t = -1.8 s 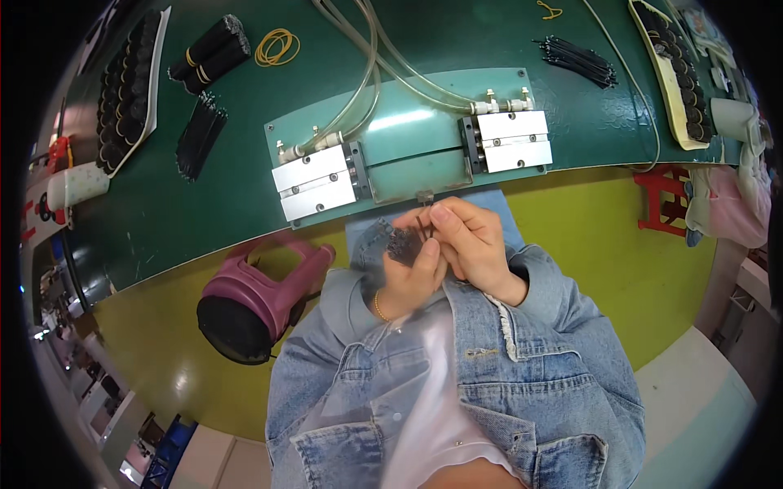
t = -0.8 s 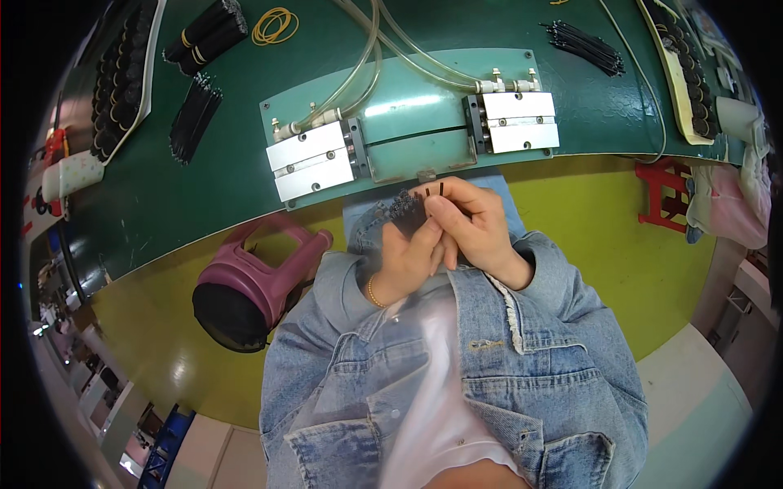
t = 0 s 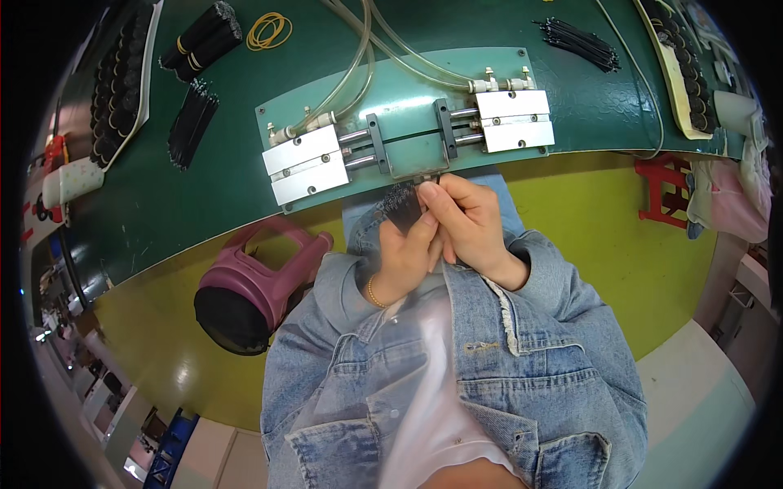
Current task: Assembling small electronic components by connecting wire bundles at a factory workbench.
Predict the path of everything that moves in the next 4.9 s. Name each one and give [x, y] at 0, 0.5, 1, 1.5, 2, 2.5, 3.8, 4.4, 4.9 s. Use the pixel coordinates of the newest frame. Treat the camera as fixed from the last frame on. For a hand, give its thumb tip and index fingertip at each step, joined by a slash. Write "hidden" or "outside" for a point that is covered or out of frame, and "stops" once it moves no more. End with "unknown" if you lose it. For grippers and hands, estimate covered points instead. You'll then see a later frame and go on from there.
small bunch of black wires: [437, 182] [446, 188] [442, 184] [444, 191] [446, 189] stops
right hand: [431, 189]/[420, 207] [439, 196]/[435, 212] [431, 191]/[431, 210] [433, 191]/[428, 208] [435, 191]/[424, 211] [434, 189]/[424, 212] [432, 184]/[419, 200] [434, 195]/[430, 206] [431, 188]/[426, 209]

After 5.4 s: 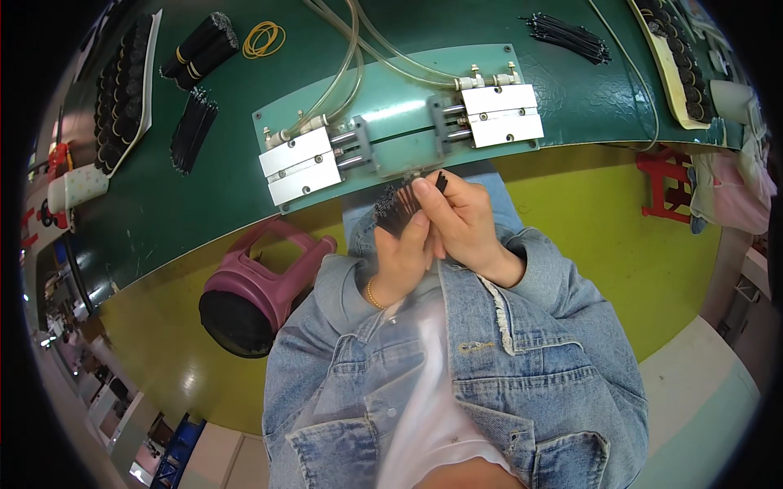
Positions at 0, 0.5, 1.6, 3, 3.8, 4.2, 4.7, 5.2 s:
left hand: [423, 210]/[434, 204] [423, 209]/[435, 209] [424, 207]/[438, 193] [419, 213]/[438, 188] [423, 217]/[445, 207] [421, 214]/[440, 202] [422, 220]/[442, 211] [422, 215]/[441, 201]

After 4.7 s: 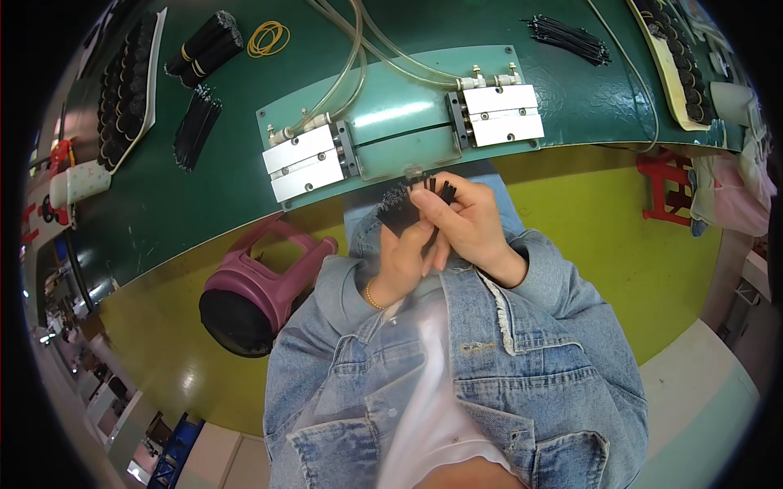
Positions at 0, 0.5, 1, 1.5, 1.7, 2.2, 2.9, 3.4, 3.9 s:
large bunch of black wires: [399, 213] [395, 212] [394, 212] [396, 213] [396, 210] [396, 206] [396, 208] [389, 209] [416, 185]
small bunch of black wires: [447, 194] [447, 192] [448, 190] [449, 194] [449, 192] [449, 190] [448, 192] [454, 201] [594, 175]
left hand: [422, 218]/[443, 211] [422, 213]/[441, 200] [421, 215]/[441, 205] [423, 214]/[441, 207] [423, 213]/[440, 204] [422, 214]/[440, 210] [422, 214]/[442, 212] [419, 212]/[440, 210] [438, 203]/[461, 218]
right hand: [424, 194]/[420, 205] [425, 190]/[418, 206] [426, 187]/[423, 202] [426, 196]/[419, 201] [424, 194]/[420, 200] [424, 191]/[422, 200] [423, 192]/[423, 200] [431, 198]/[428, 199] [553, 160]/[558, 155]

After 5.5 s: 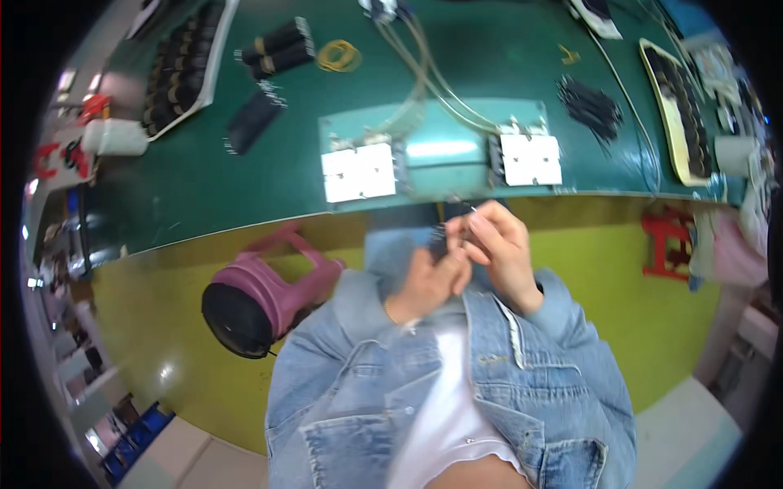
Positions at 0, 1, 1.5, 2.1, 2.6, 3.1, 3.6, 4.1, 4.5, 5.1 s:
small bunch of black wires: hidden hidden hidden hidden [490, 235] [485, 229] [483, 224] [480, 219] [482, 219] [487, 226]
left hand: [461, 249]/[470, 261] [458, 249]/[465, 231] [459, 248]/[470, 237] [457, 245]/[470, 231] [460, 248]/[472, 249] [464, 243]/[474, 236] [461, 241]/[471, 220] [459, 238]/[470, 224] [461, 236]/[473, 227] [462, 237]/[474, 242]
right hand: [478, 218]/[469, 224] [462, 212]/[444, 231] [461, 220]/[454, 236] [462, 221]/[456, 232] [465, 233]/[453, 232] [461, 225]/[450, 231] unknown

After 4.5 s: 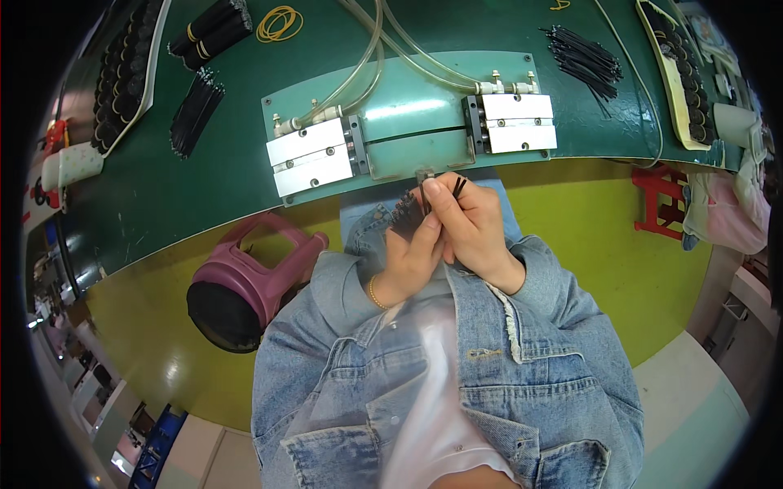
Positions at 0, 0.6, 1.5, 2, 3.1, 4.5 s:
large bunch of black wires: [407, 218] [410, 216] [408, 213] [410, 216] [407, 213] [389, 192]
small bunch of black wires: [458, 189] [465, 198] [462, 192] [466, 201] [463, 192] [495, 219]
left hand: [435, 212]/[448, 199] [436, 213]/[451, 216] [434, 211]/[449, 210] [433, 219]/[451, 221] [432, 211]/[451, 208] [445, 203]/[444, 192]
right hand: [432, 187]/[423, 203] [436, 196]/[427, 207] [436, 188]/[428, 201] [437, 198]/[431, 211] [436, 188]/[436, 210] [482, 217]/[470, 233]

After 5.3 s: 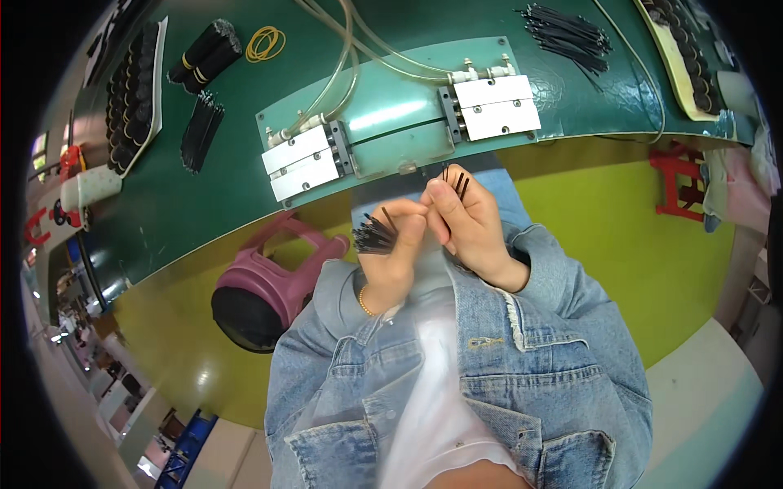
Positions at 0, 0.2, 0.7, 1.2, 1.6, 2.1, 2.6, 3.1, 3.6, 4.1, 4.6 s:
large bunch of black wires: [377, 237] [379, 228] [378, 224] [381, 223] [376, 222] [373, 226] [372, 236] [379, 248] [386, 237] [430, 196] [414, 178]
small bunch of black wires: [459, 187] [452, 182] [448, 181] [449, 178] [447, 179] [450, 179] [455, 216] [459, 220] [468, 213] [576, 64] [568, 41]
left hand: [412, 215]/[411, 204] [420, 214]/[420, 200] [417, 213]/[420, 200] [420, 214]/[422, 200] [413, 213]/[418, 199] [408, 217]/[410, 203] [413, 219]/[408, 203] [418, 217]/[406, 204] [425, 216]/[413, 202] [449, 201]/[446, 190] [445, 194]/[453, 199]
right hand: [436, 186]/[432, 206] [426, 179]/[424, 198] [426, 175]/[423, 193] [428, 173]/[425, 191] [427, 172]/[421, 190] [429, 176]/[423, 194] [434, 213]/[431, 231] [436, 222]/[437, 239] [447, 216]/[447, 235] [579, 75]/[578, 55] [586, 46]/[583, 24]

